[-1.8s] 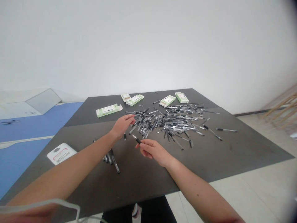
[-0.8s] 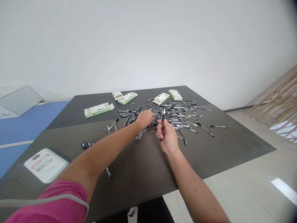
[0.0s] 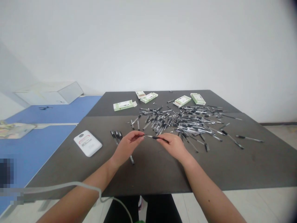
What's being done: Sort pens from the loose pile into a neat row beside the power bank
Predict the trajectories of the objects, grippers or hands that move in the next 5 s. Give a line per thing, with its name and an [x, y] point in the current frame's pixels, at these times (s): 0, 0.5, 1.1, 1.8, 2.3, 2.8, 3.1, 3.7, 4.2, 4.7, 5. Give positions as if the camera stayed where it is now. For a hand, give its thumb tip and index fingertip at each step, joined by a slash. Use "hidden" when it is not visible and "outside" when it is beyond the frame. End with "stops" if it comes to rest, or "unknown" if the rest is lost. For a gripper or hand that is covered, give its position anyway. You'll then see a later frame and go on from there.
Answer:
black gel pen: [158, 138] [158, 139] [157, 141] [145, 145] [124, 145] [123, 143] stops
thin ink refill: hidden hidden hidden hidden hidden hidden hidden hidden hidden [180, 131] [175, 121]
clear pen cap with black clip: [141, 136] [143, 138] [147, 139] [139, 141] hidden hidden hidden hidden hidden hidden hidden
small silver pen tip: hidden hidden hidden hidden hidden hidden hidden [147, 139] [141, 136] [141, 136] [139, 134]
left hand: [143, 138]/[144, 135] [144, 139]/[146, 137] [146, 141]/[148, 138] [119, 144]/[120, 136] [125, 153]/[124, 143] [130, 145]/[133, 136] [143, 138]/[146, 131] [146, 142]/[149, 139] [142, 139]/[142, 138] [142, 139]/[142, 138] [140, 137]/[140, 136]
right hand: [159, 140]/[155, 139] [157, 141]/[155, 140] [156, 142]/[154, 141] [149, 148]/[146, 144] [126, 146]/[125, 144] [168, 131]/[167, 131] [175, 134]/[174, 135] [145, 142]/[146, 143] [174, 130]/[174, 133] [182, 130]/[183, 135] [168, 124]/[168, 126]

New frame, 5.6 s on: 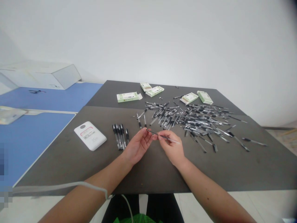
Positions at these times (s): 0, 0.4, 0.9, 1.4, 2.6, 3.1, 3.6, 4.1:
clear pen with black grip: hidden hidden [170, 128] [173, 131] [168, 150] [163, 146] [164, 146] [160, 145]
thin ink refill: [161, 136] [152, 140] [151, 135] [152, 135] [147, 131] hidden hidden hidden
small silver pen tip: [146, 129] [146, 128] [140, 125] [139, 125] [133, 121] [152, 134] [152, 133] [150, 133]
left hand: [146, 130]/[149, 130] [145, 130]/[147, 129] [141, 126]/[141, 126] [141, 126]/[141, 126] [136, 122]/[136, 122] [154, 135]/[155, 134] stops
right hand: [158, 137]/[157, 136] [154, 143]/[148, 139] [169, 130]/[171, 132] [175, 137]/[176, 139] [177, 160]/[178, 165] [170, 156]/[167, 156] [167, 152]/[164, 149] [162, 148]/[159, 153]

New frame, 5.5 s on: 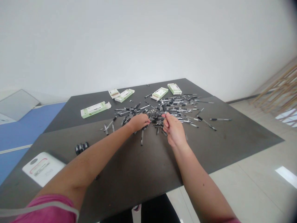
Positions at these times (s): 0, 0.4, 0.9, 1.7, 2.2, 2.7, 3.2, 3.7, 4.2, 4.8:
clear pen with black grip: [165, 115] [160, 115] [159, 116] [166, 113] [155, 118] [141, 129] [140, 133] [137, 135] [132, 142] [96, 157]
clear pen cap with black clip: hidden hidden hidden hidden [143, 108] [130, 122] [131, 128] [130, 129] [126, 136] [96, 147]
left hand: [149, 123]/[150, 124] [147, 119]/[147, 120] [139, 135]/[140, 137] [151, 119]/[151, 119] [141, 110]/[142, 111] [125, 121]/[126, 121] [133, 127]/[131, 129] [128, 127]/[131, 131] [120, 138]/[124, 136] [96, 171]/[97, 160]
right hand: [167, 112]/[162, 117] [162, 115]/[157, 119] [161, 116]/[157, 118] [168, 113]/[164, 115] [158, 118]/[154, 121] [143, 131]/[141, 132] [142, 134]/[140, 135] [141, 136]/[138, 136] [136, 142]/[135, 144] [100, 166]/[100, 155]

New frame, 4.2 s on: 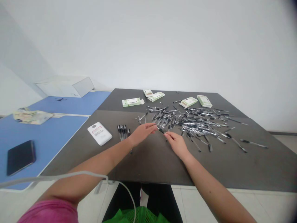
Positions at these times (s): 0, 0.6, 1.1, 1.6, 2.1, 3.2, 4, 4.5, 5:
clear pen with black grip: [164, 133] [130, 137] stops
clear pen with black grip: [143, 116] [143, 116] [143, 116] [143, 117] [157, 126] [192, 125] [191, 125] [179, 128] [167, 132]
thin ink refill: hidden hidden hidden hidden hidden hidden hidden [171, 111] [156, 110]
clear pen cap with black clip: [158, 128] [131, 129] hidden hidden hidden hidden hidden hidden hidden
left hand: [155, 127]/[156, 127] [129, 147]/[130, 140] [127, 135]/[129, 128] [142, 119]/[140, 120] [155, 127]/[152, 131] [167, 117]/[166, 118] [174, 117]/[172, 117] [167, 117]/[166, 118] [153, 112]/[153, 106]
right hand: [165, 135]/[163, 137] [131, 144]/[132, 137] [142, 137]/[140, 136] [160, 129]/[157, 128] [163, 125]/[160, 125] [198, 118]/[194, 121] [200, 119]/[196, 121] [177, 121]/[176, 121] [167, 123]/[163, 127]

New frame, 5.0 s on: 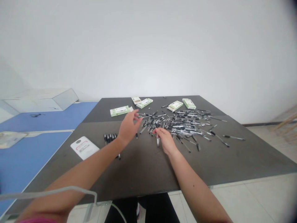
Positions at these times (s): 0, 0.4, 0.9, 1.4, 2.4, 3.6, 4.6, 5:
clear pen with black grip: [157, 138] [147, 146] [144, 147] [144, 146] [169, 128] [147, 142] [145, 148] [172, 133]
thin ink refill: [145, 117] [135, 136] [123, 134] [124, 134] hidden hidden hidden hidden
small silver pen tip: hidden hidden hidden hidden [152, 130] [134, 135] [139, 137] hidden
left hand: [142, 120]/[141, 114] [134, 136]/[136, 137] [121, 132]/[123, 133] [122, 132]/[124, 133] [151, 133]/[152, 131] [134, 136]/[136, 137] [139, 137]/[141, 138] [152, 128]/[153, 128]
right hand: [156, 129]/[153, 133] [146, 138]/[143, 142] [141, 148]/[142, 154] [142, 147]/[143, 152] [168, 124]/[166, 125] [144, 143]/[142, 143] [140, 144]/[138, 148] [176, 123]/[172, 124]

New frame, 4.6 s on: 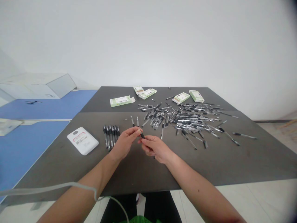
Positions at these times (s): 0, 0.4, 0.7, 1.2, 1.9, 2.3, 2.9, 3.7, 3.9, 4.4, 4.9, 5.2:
clear pen with black grip: [147, 144] [180, 128] [187, 127] [194, 125] [197, 125] [182, 120] [152, 134] [134, 142] [119, 146] [111, 144] stops
clear pen barrel with black grip: [138, 121] [138, 121] [138, 121] [138, 121] [138, 121] [138, 121] [138, 121] [138, 121] [138, 121] [138, 121] [132, 132] [145, 158]
clear pen cap with black clip: hidden hidden hidden hidden hidden [156, 114] [138, 131] [132, 133] [122, 137] [118, 135] [118, 135] hidden
left hand: [141, 131]/[143, 132] [154, 122]/[155, 122] [155, 116]/[156, 116] [159, 109]/[158, 109] [161, 119]/[160, 120] [155, 115]/[156, 116] [137, 132]/[136, 130] [126, 133]/[125, 126] [107, 136]/[107, 130] [110, 138]/[112, 132] [114, 139]/[116, 129] [137, 149]/[144, 145]
right hand: [142, 140]/[139, 143] [183, 117]/[178, 118] [192, 117]/[185, 117] [197, 117]/[190, 116] [197, 117]/[190, 116] [169, 119]/[164, 121] [150, 135]/[146, 134] [141, 142]/[137, 144] [130, 146]/[128, 144] [141, 123]/[141, 125] [130, 125]/[133, 122] [140, 151]/[140, 158]

